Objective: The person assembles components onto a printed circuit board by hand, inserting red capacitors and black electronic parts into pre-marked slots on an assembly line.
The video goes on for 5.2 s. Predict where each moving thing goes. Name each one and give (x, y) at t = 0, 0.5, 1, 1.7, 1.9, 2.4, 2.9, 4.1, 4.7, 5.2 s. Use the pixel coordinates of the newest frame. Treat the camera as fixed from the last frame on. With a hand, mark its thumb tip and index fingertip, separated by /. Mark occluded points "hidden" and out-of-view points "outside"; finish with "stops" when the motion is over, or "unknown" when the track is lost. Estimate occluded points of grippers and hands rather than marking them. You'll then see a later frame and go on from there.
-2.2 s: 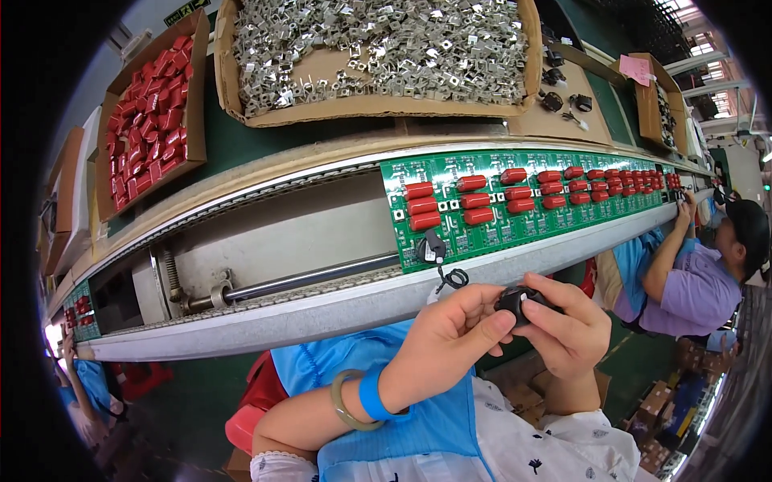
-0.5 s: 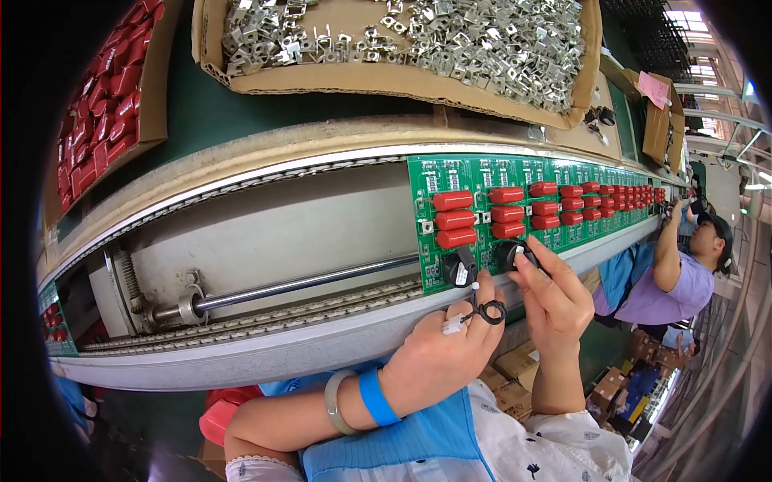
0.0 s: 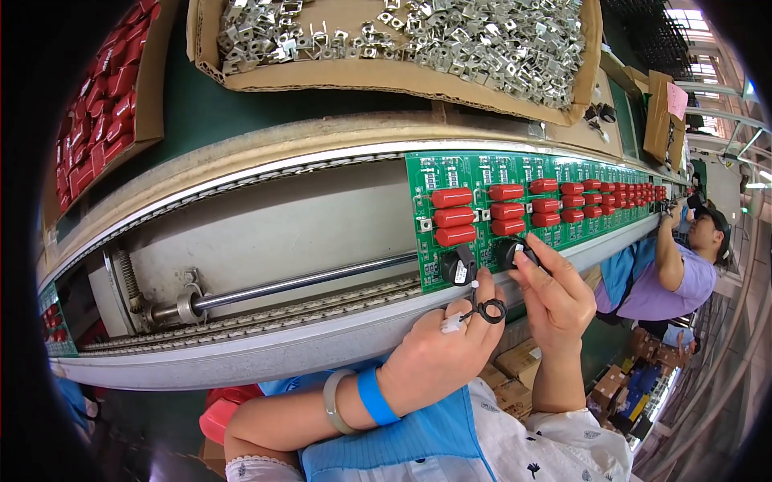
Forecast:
left hand: (471, 325)/(489, 292) (470, 325)/(488, 292) (467, 324)/(488, 292) (462, 317)/(484, 291) (462, 315)/(482, 290) (463, 315)/(489, 290) (468, 319)/(488, 296) (463, 315)/(486, 288) (462, 306)/(493, 269) (450, 309)/(471, 274)
right hand: (520, 271)/(520, 251) (519, 271)/(520, 251) (515, 268)/(520, 250) (504, 272)/(519, 256) (505, 274)/(516, 257) (503, 269)/(516, 256) (505, 275)/(516, 261) (496, 282)/(505, 259) (516, 270)/(512, 250) (606, 162)/(608, 144)

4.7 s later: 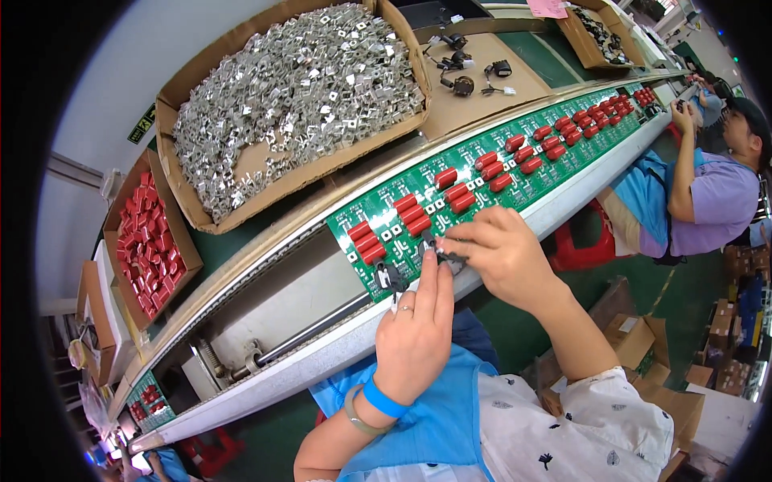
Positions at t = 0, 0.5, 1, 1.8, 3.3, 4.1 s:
black round component with wire lead: (463, 86) (463, 86) (489, 116) (471, 346) (530, 260) (489, 227)
left hand: (433, 306)/(438, 266) (426, 313)/(430, 278) (452, 341)/(459, 311) (458, 347)/(480, 304) (521, 283)/(516, 249) (488, 296)/(475, 262)
right hand: (468, 258)/(445, 243) (493, 117)/(483, 101) (485, 138)/(486, 100) (470, 336)/(458, 306) (530, 287)/(533, 247) (500, 244)/(493, 221)

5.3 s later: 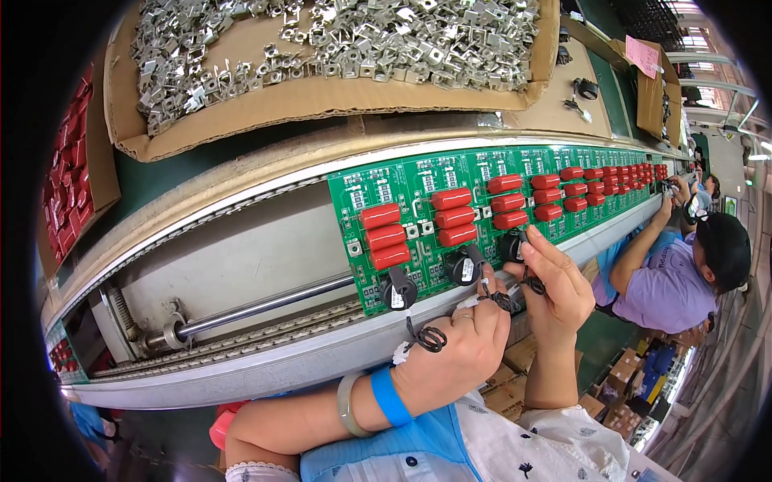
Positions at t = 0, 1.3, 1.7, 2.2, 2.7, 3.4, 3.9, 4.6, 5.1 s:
black round component with wire lead: (513, 246) (493, 246) (491, 253) (477, 251) (473, 254) (475, 255) (487, 249) (520, 253) (506, 243)
left hand: (480, 321)/(484, 289) (486, 326)/(517, 305) (486, 278)/(512, 239) (473, 275)/(491, 246) (463, 277)/(486, 246) (463, 281)/(487, 248) (474, 269)/(499, 242) (504, 309)/(545, 244) (347, 359)/(298, 302)
right hand: (511, 266)/(523, 246) (506, 284)/(523, 269) (500, 294)/(512, 273) (506, 295)/(509, 277) (498, 305)/(502, 281) (506, 314)/(504, 291) (505, 296)/(506, 290) (511, 284)/(522, 266) (512, 275)/(516, 255)

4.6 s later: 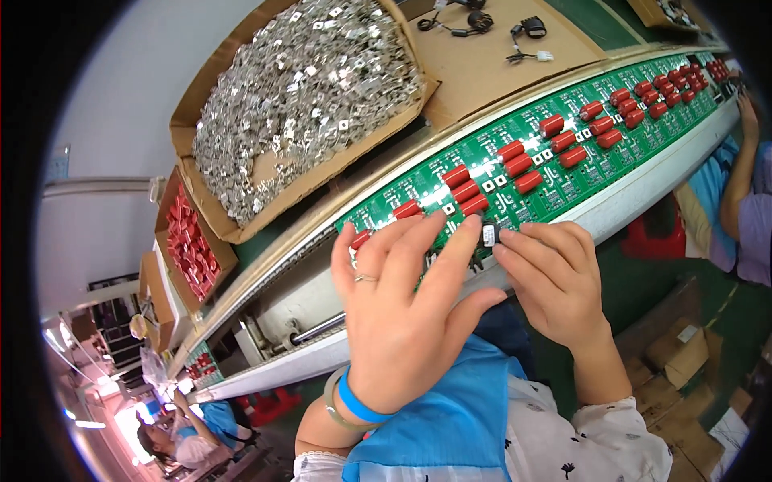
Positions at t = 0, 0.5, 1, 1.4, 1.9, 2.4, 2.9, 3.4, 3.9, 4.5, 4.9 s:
black round component with wire lead: (486, 236) (503, 229) (513, 233) (513, 233) (504, 232) (500, 235) (496, 230) (487, 233) stops
left hand: (477, 294)/(463, 222) (326, 325)/(293, 291) (333, 323)/(323, 296) (364, 319)/(360, 285) (457, 263)/(469, 250) (460, 263)/(477, 244) (454, 264)/(466, 256) (312, 275)/(325, 251) (333, 255)/(379, 251) (339, 261)/(388, 260) (340, 262)/(387, 259)
right hand: (518, 269)/(503, 248) (526, 259)/(512, 238) (547, 256)/(534, 241) (538, 232)/(526, 205) (519, 232)/(497, 211) (524, 240)/(497, 221) (523, 244)/(518, 235) (542, 243)/(529, 231) (492, 264)/(468, 242) (539, 256)/(532, 214) (536, 255)/(536, 215)

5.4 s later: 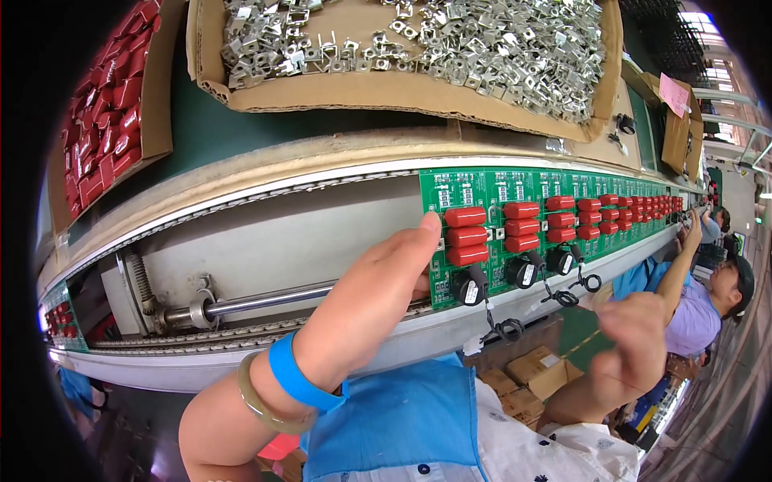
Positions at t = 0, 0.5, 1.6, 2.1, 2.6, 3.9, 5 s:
black round component with wire lead: (625, 124) (625, 124) (620, 123) (685, 229) (593, 355) (590, 367) (612, 280)
left hand: (430, 215)/(456, 251) (427, 208)/(456, 247) (362, 220)/(386, 218) (567, 387)/(546, 330) (575, 354)/(578, 329) (563, 362)/(573, 334) (573, 339)/(577, 312)
right hand: (565, 360)/(597, 303) (465, 371)/(475, 314) (618, 127)/(623, 124) (658, 233)/(680, 216) (586, 383)/(591, 385) (597, 369)/(605, 350) (595, 295)/(614, 273)

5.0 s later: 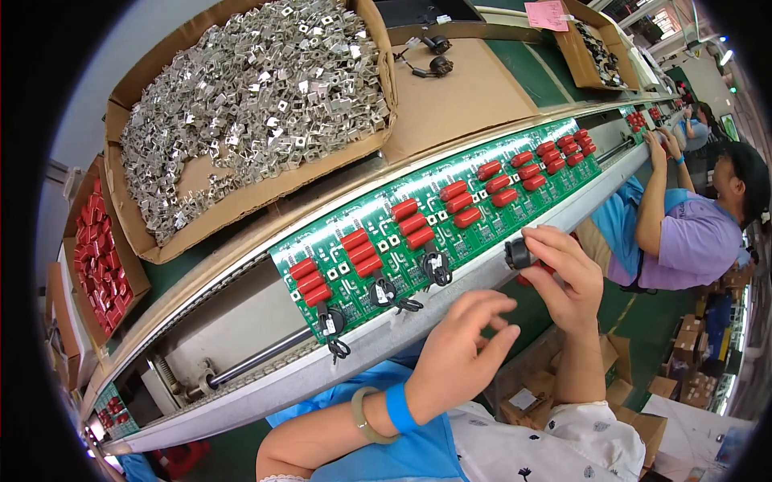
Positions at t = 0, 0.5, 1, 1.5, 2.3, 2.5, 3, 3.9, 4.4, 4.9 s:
black round component with wire lead: (520, 253) (504, 238) (503, 238) (501, 296) (509, 261) (485, 241) (480, 237) stops
left hand: (509, 332)/(507, 302) (484, 325)/(477, 289) (483, 323)/(480, 285) (503, 308)/(504, 278) (499, 304)/(504, 284) (499, 335)/(485, 288) (485, 324)/(475, 281) (481, 320)/(475, 280) stops
right hand: (521, 275)/(527, 242) (513, 253)/(507, 224) (510, 258)/(509, 225) (507, 322)/(517, 282) (510, 285)/(510, 265) (501, 261)/(490, 244) (499, 257)/(485, 234) (499, 260)/(484, 235) (490, 255)/(486, 236) (493, 254)/(486, 235)

